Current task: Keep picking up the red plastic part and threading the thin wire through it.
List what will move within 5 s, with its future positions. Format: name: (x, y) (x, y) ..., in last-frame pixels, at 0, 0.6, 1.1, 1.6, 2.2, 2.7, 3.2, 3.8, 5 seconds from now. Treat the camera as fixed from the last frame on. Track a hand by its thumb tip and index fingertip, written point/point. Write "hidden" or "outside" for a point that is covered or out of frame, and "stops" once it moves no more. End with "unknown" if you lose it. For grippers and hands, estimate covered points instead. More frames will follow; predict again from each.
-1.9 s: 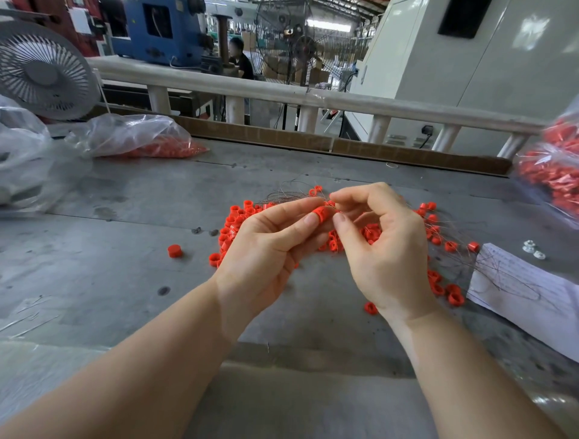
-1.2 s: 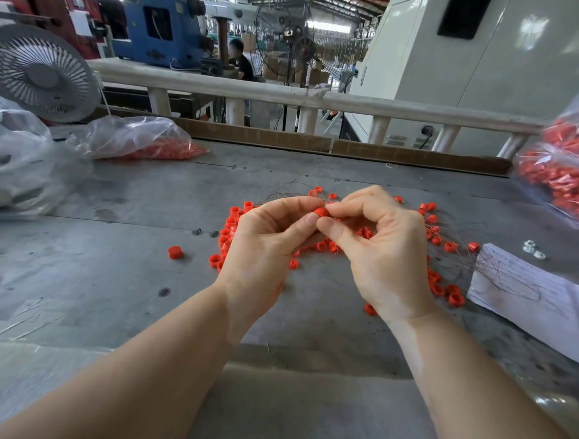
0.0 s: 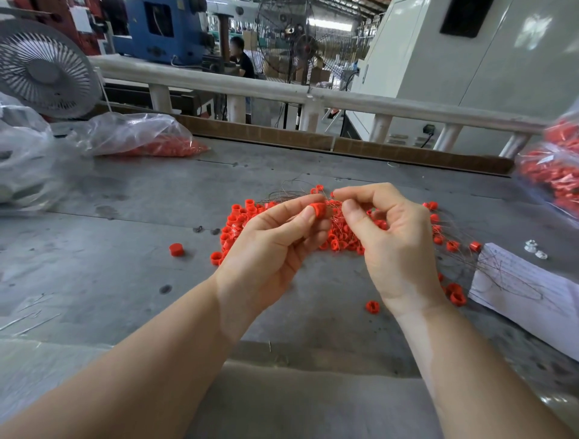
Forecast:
red plastic cap: (318, 209) (326, 217) (329, 217) (332, 217) (332, 217) (333, 217) (327, 212) (322, 214) (304, 215)
thin wire: hidden (316, 282) (324, 270) (345, 277) (353, 282) (353, 257) (344, 243) (343, 246) (323, 226)
left hand: (315, 213)/(330, 201) (327, 223)/(345, 212) (325, 217)/(342, 206) (329, 224)/(343, 207) (331, 224)/(344, 206) (330, 226)/(340, 207) (328, 220)/(334, 208) (323, 224)/(332, 208) (306, 219)/(313, 210)
right hand: (339, 201)/(332, 192) (309, 220)/(317, 212) (317, 212)/(313, 213) (334, 212)/(317, 213) (332, 212)/(317, 217) (338, 206)/(336, 206) (328, 210)/(323, 210) (322, 217)/(323, 214) (333, 233)/(322, 229)

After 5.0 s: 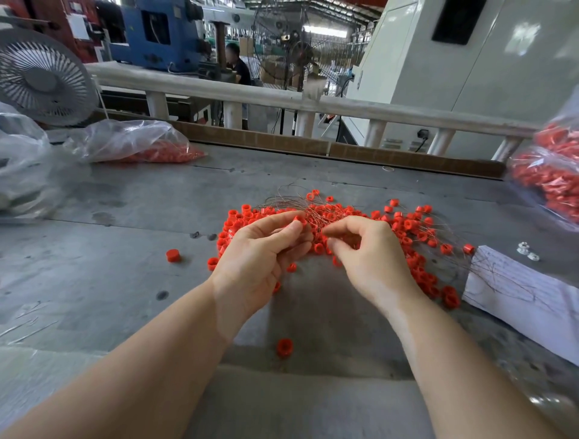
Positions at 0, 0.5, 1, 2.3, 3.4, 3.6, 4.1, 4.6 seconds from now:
red plastic cap: (299, 220) (307, 222) (307, 221) (314, 218) (317, 217) (317, 217) (311, 213) (309, 210)
thin wire: (318, 231) (318, 228) (324, 224) (346, 261) (345, 258) (345, 259) (346, 262) (379, 323)
left hand: (301, 224)/(309, 216) (309, 226)/(315, 216) (308, 226)/(314, 214) (311, 229)/(322, 209) (310, 225)/(323, 208) (311, 226)/(323, 207) (306, 223)/(318, 203) (303, 222)/(315, 201)
right hand: (329, 237)/(317, 233) (314, 233)/(307, 228) (325, 219)/(322, 217) (321, 215)/(324, 216) (319, 215)/(323, 218) (319, 214)/(323, 218) (321, 216)/(318, 213) (325, 216)/(318, 217)

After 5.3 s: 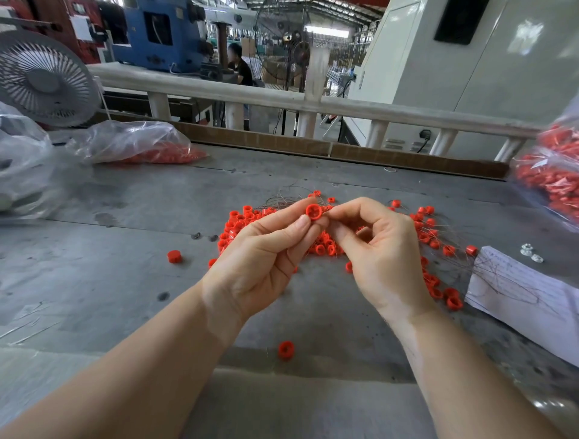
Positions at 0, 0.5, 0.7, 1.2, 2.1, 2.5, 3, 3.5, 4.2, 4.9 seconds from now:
red plastic cap: (314, 212) (315, 214) (315, 213) (317, 215) (315, 218) (313, 219) stops
thin wire: (395, 325) (406, 324) (407, 330) (407, 322) (371, 320) (371, 317) (362, 323) (365, 311) (364, 310) (360, 306)
left hand: (309, 225)/(320, 201) (309, 228)/(322, 202) (311, 226)/(323, 203) (312, 230)/(325, 204) (311, 231)/(322, 211) (310, 231)/(319, 214) (310, 234)/(321, 220) (310, 234)/(320, 218) (309, 231)/(322, 219) (307, 233)/(312, 220)
right hand: (320, 219)/(321, 220) (316, 219)/(321, 217) (315, 224)/(319, 218) (318, 227)/(323, 224) (323, 227)/(326, 224) (323, 230)/(310, 212) (317, 223)/(311, 216) (316, 226)/(311, 210) (317, 223)/(314, 215) (314, 228)/(311, 219)

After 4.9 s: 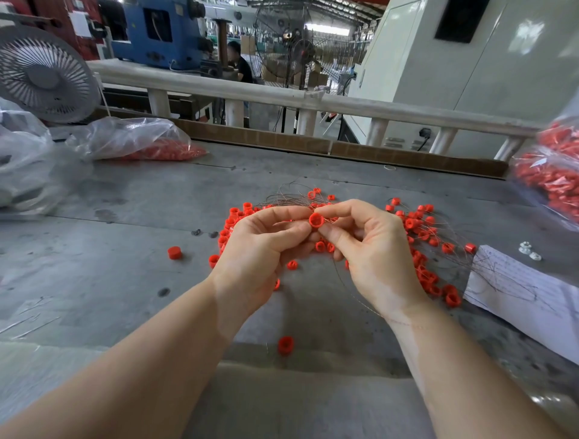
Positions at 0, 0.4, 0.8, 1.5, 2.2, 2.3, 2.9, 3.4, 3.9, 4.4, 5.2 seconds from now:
red plastic cap: (316, 220) (319, 217) (318, 218) (318, 217) (315, 216) (314, 215) (310, 212) (308, 211) (310, 212) (308, 215) (311, 219)
thin wire: (360, 301) (364, 302) (364, 307) (365, 317) (358, 305) (357, 304) (359, 295) (355, 278) (355, 281) (354, 301) (361, 307)
left hand: (308, 229)/(313, 217) (310, 226)/(324, 217) (311, 228)/(322, 214) (315, 226)/(332, 212) (311, 224)/(328, 210) (311, 223)/(330, 212) (306, 218)/(319, 207) (306, 217)/(319, 208) (310, 218)/(324, 208) (305, 218)/(315, 211) (307, 224)/(320, 214)
right hand: (315, 224)/(312, 215) (318, 220)/(317, 212) (316, 221)/(313, 212) (317, 221)/(313, 209) (322, 217)/(325, 210) (323, 217)/(327, 212) (318, 225)/(323, 221) (319, 225)/(326, 222) (314, 224)/(325, 225) (343, 229)/(345, 229) (340, 229)/(335, 234)

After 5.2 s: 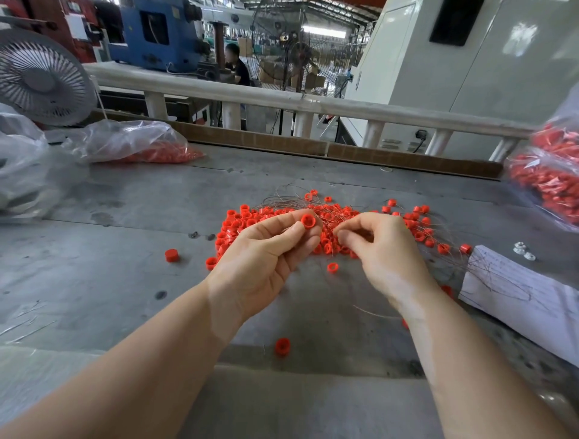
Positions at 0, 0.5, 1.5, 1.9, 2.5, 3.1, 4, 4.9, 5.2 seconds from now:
red plastic cap: (308, 221) (305, 220) (309, 221) (309, 219) (307, 214) (320, 221) (304, 212) (312, 215) (313, 216)
thin wire: (357, 308) (352, 315) (332, 291) (369, 319) (365, 308) (343, 232) (331, 296) (326, 296) (326, 296)
small red plastic insert: (332, 267) (330, 267) (327, 222) (326, 212) (325, 221) (333, 221) (329, 208) (320, 213) (321, 214)
left hand: (304, 226)/(317, 216) (302, 224)/(317, 216) (307, 228)/(320, 216) (306, 226)/(319, 213) (301, 221)/(311, 208) (312, 225)/(327, 215) (301, 215)/(308, 203) (309, 221)/(319, 210) (311, 219)/(318, 208)
right hand: (336, 230)/(331, 235) (329, 268)/(322, 263) (326, 228)/(325, 219) (323, 215)/(326, 213) (326, 222)/(328, 225) (315, 230)/(314, 234) (333, 217)/(329, 212) (326, 216)/(325, 217) (328, 215)/(328, 219)

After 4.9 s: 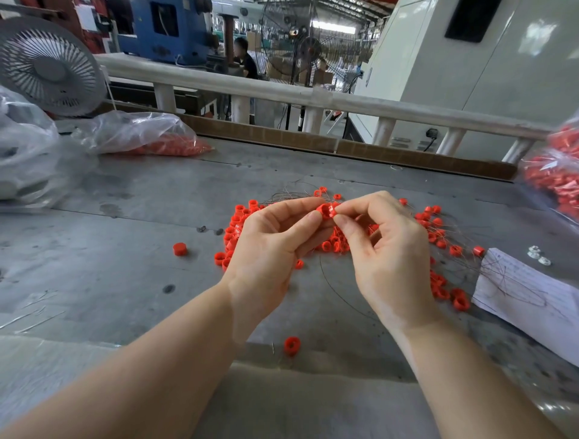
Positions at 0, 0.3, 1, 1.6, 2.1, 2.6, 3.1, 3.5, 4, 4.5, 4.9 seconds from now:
red plastic cap: (325, 211) (325, 212) (327, 217) (328, 219) (323, 217) (324, 217) (323, 220) (327, 221) (333, 220) (332, 221) (330, 216)
thin wire: (337, 293) (336, 293) (334, 300) (332, 301) (333, 291) (332, 285) (322, 291) (323, 298) (321, 302) (320, 303) hidden
small red plastic insert: (333, 209) (333, 210) (330, 216) (330, 218) (326, 215) (326, 217) (324, 220) (328, 221) (334, 220) (333, 221) hidden
left hand: (321, 217)/(331, 205) (322, 215)/(330, 204) (324, 219)/(335, 207) (323, 221)/(332, 209) (319, 218)/(330, 211) (320, 221)/(330, 214) (321, 223)/(328, 215) (313, 219)/(331, 213) (316, 221)/(343, 216) (322, 230)/(341, 219) (324, 225)/(330, 215)
right hand: (338, 212)/(337, 214) (340, 211)/(340, 215) (340, 215)/(336, 218) (338, 217)/(335, 223) (336, 215)/(328, 217) (337, 216)/(334, 219) (326, 228)/(329, 222) (330, 226)/(331, 223) (338, 222)/(342, 224) (339, 224)/(344, 228) (341, 221)/(338, 227)

